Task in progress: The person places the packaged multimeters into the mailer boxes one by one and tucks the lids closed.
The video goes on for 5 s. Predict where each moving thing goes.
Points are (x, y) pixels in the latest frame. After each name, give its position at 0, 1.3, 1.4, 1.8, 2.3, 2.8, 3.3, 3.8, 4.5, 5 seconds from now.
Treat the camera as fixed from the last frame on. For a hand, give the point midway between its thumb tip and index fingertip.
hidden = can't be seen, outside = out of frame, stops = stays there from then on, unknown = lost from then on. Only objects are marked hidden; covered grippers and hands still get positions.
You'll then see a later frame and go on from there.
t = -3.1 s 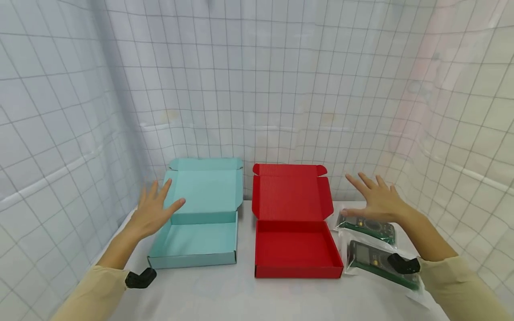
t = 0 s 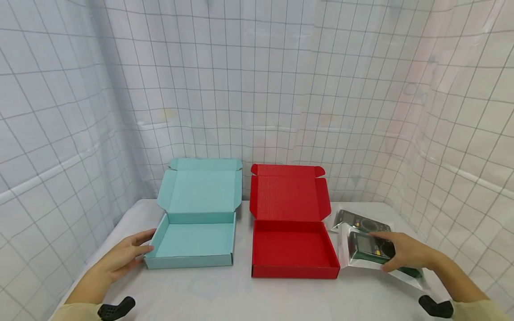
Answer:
green multimeter in clear plastic bag: (383, 254) (356, 224) (351, 222) (334, 214) (320, 213) (305, 212) (285, 214) (276, 214) (259, 217) (248, 219)
right hand: (365, 252) (339, 224) (334, 220) (318, 214) (305, 213) (291, 212) (272, 213) (262, 214) (246, 218) (235, 220)

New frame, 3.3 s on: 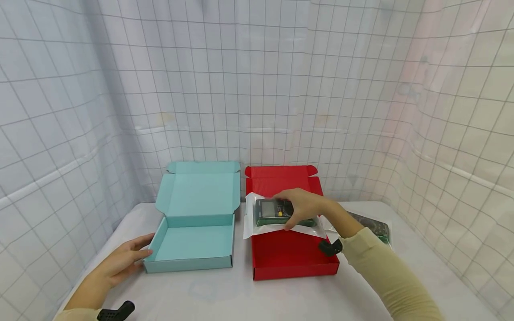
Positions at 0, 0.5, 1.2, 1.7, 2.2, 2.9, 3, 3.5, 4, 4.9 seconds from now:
green multimeter in clear plastic bag: (284, 214) (274, 215) (258, 218) (247, 220) (237, 226) (219, 231) (218, 230) (210, 231) (204, 232) (192, 241)
right hand: (270, 214) (260, 215) (244, 220) (234, 222) (222, 228) (206, 233) (205, 233) (198, 234) (190, 237) (178, 244)

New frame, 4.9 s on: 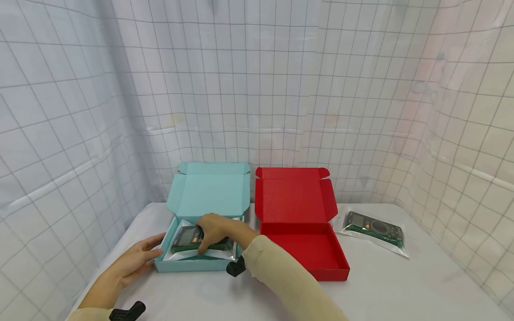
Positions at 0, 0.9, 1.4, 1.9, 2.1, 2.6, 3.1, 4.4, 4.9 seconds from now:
left hand: (159, 242) (159, 243) (159, 243) (158, 243) (158, 243) (158, 244) (156, 224) (159, 193) (163, 198)

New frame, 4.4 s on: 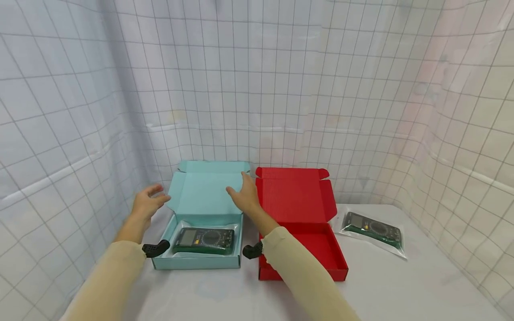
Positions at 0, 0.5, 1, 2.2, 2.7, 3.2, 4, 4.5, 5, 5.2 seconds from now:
left hand: (158, 190) (163, 195) (164, 198) (164, 201) (163, 202) (163, 206) (162, 211) (161, 216) (161, 217) (158, 219)
right hand: (227, 179) (234, 183) (232, 184) (231, 190) (230, 191) (230, 195) (229, 204) (229, 210) stops

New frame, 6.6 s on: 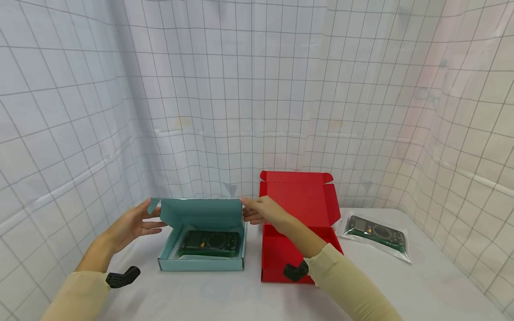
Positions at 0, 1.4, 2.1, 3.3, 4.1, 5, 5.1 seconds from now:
left hand: (151, 205) (146, 226) (147, 232) (146, 237) (147, 243) (144, 245) (144, 246)
right hand: (232, 204) (233, 222) (233, 229) (233, 237) (233, 243) stops

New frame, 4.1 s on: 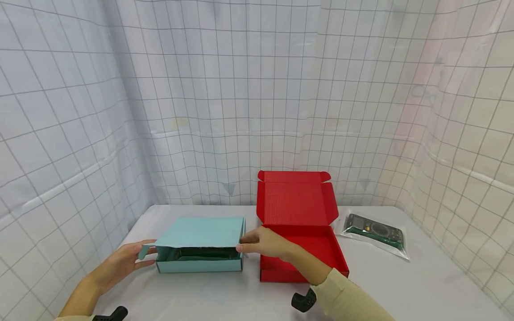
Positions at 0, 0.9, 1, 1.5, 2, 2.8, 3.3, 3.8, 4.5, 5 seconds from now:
left hand: (144, 245) (141, 247) (141, 248) (142, 255) (142, 257) (144, 262) (145, 266) stops
right hand: (231, 244) (229, 242) (228, 245) (227, 253) (227, 256) (227, 261) (228, 262) (226, 257) stops

